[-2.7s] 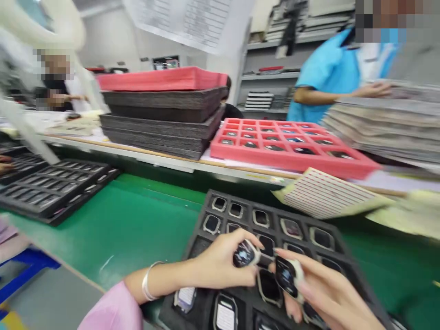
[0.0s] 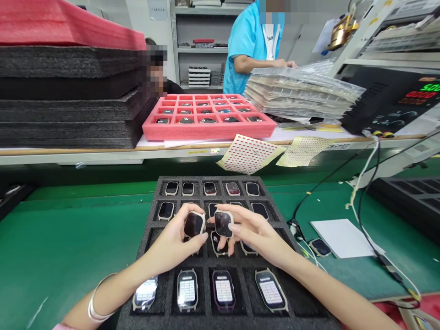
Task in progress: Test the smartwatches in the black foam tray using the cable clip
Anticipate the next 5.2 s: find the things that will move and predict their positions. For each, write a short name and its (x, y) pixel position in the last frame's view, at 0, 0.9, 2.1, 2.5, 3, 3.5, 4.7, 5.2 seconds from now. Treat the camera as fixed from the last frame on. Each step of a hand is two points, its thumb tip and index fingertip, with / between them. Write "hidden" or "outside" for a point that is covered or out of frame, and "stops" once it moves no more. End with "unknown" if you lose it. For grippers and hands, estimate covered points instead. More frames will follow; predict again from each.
silver smartwatch: (223, 224) (227, 235) (227, 235) (227, 236) (227, 236) (227, 229) (281, 242) hidden
silver smartwatch: (248, 247) (248, 247) (248, 247) (248, 247) (248, 247) (248, 247) (248, 247) (231, 232)
left hand: (205, 232)/(205, 216) (202, 238)/(206, 226) (202, 235)/(204, 222) (201, 233)/(203, 221) (201, 234)/(204, 220) (198, 221)/(207, 210) (203, 229)/(206, 214) (205, 232)/(202, 206)
right hand: (229, 226)/(216, 206) (228, 244)/(213, 223) (229, 242)/(213, 221) (229, 240)/(213, 222) (228, 242)/(213, 223) (227, 226)/(215, 213) (277, 255)/(266, 229) unknown

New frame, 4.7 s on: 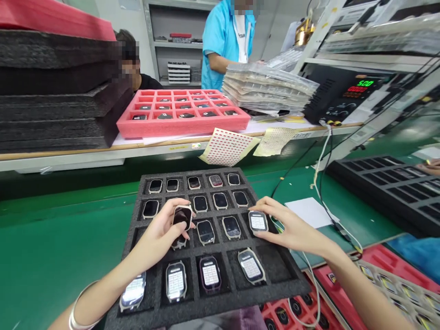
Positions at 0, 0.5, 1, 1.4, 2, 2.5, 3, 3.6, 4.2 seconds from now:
silver smartwatch: (182, 218) (172, 214) (168, 215) (171, 217) (176, 222) (176, 228) (175, 226) (175, 223) (173, 222)
silver smartwatch: (232, 227) (213, 216) (188, 201) (192, 211) (198, 215) (198, 224) (199, 224) (202, 220) (200, 218)
left hand: (187, 219)/(190, 205) (188, 221)/(185, 197) (185, 224)/(182, 199) (184, 218)/(183, 200) (186, 224)/(189, 207) (186, 229)/(192, 215) (185, 227)/(189, 208) (185, 224)/(186, 204) (185, 222)/(185, 201)

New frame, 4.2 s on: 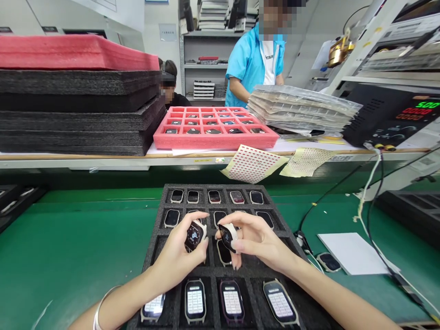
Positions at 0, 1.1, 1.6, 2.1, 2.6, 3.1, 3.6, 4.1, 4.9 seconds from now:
silver smartwatch: (195, 236) (201, 229) (198, 229) (167, 251) (161, 249) stops
silver smartwatch: (228, 237) (229, 227) (227, 226) (231, 231) (240, 238) stops
silver smartwatch: hidden (197, 255) (197, 255) (197, 255) (203, 256) (216, 234) (210, 235) stops
left hand: (206, 238)/(207, 216) (205, 225)/(208, 210) (202, 228)/(205, 211) (176, 261)/(178, 235) (201, 249)/(200, 241) (214, 219)/(218, 213) (217, 241)/(217, 215) (216, 243)/(219, 218) (213, 240)/(215, 213)
right hand: (232, 244)/(220, 223) (229, 224)/(217, 205) (229, 222)/(218, 202) (234, 227)/(221, 207) (239, 238)/(225, 216) (242, 237)/(227, 218) (240, 237)/(223, 215) (238, 240)/(223, 222) (241, 241)/(224, 220)

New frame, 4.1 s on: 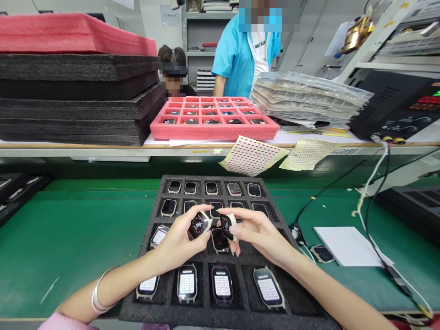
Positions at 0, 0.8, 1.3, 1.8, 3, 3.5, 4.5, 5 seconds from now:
silver smartwatch: (228, 225) (230, 226) (232, 226) (232, 226) (230, 222) (244, 239) stops
silver smartwatch: (200, 224) (198, 222) (196, 223) (192, 221) (200, 220) (200, 221) (195, 225) (187, 237)
silver smartwatch: (220, 241) (220, 241) (220, 241) (220, 241) (220, 241) (220, 241) (230, 213) (214, 221)
left hand: (209, 230)/(213, 207) (206, 227)/(210, 202) (204, 228)/(207, 202) (200, 225)/(204, 202) (202, 220)/(207, 207) (207, 220)/(208, 209) (204, 238)/(205, 211) (173, 206)/(170, 207)
right hand: (230, 227)/(217, 211) (232, 229)/(218, 208) (235, 228)/(219, 208) (237, 228)/(220, 208) (227, 221)/(219, 201) (247, 253)/(234, 226) (223, 207)/(222, 209) (215, 221)/(206, 202)

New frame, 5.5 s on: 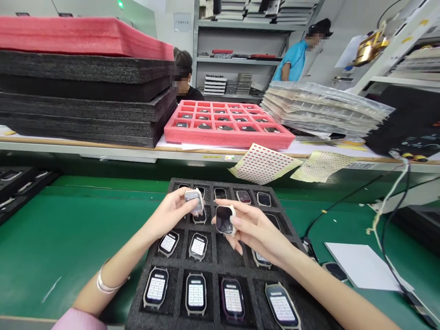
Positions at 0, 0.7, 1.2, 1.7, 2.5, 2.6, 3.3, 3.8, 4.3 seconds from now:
silver smartwatch: (225, 219) (229, 221) (227, 224) (229, 230) (235, 228) (237, 228) (235, 221) (236, 224) (229, 231)
silver smartwatch: (194, 201) (198, 217) (200, 220) (198, 217) (196, 216) (195, 214) (208, 220) (208, 223) (202, 229)
left hand: (198, 199)/(200, 199) (207, 222)/(205, 207) (207, 226)/(210, 205) (205, 223)/(210, 202) (203, 219)/(207, 200) (204, 218)/(206, 199) (209, 222)/(214, 205) (210, 223)/(214, 208) (209, 235)/(214, 215)
right hand: (230, 217)/(217, 200) (233, 221)/(222, 203) (229, 225)/(218, 205) (234, 230)/(218, 211) (239, 228)/(222, 209) (242, 228)/(224, 208) (239, 214)/(226, 203) (234, 220)/(225, 204) (231, 234)/(218, 219)

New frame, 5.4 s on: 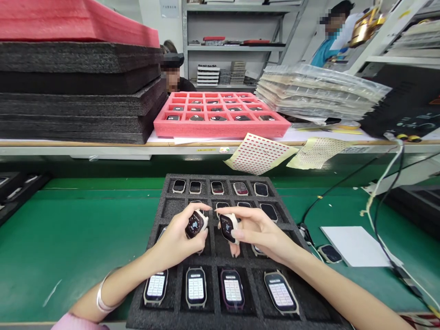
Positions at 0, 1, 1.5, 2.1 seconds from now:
silver smartwatch: (196, 225) (193, 222) (196, 218) (200, 217)
left hand: (205, 230)/(210, 209) (203, 225)/(206, 206) (208, 227)/(205, 200) (203, 215)/(207, 200)
right hand: (232, 232)/(215, 208) (232, 232)/(215, 208) (233, 227)/(214, 206) (230, 217)/(219, 197)

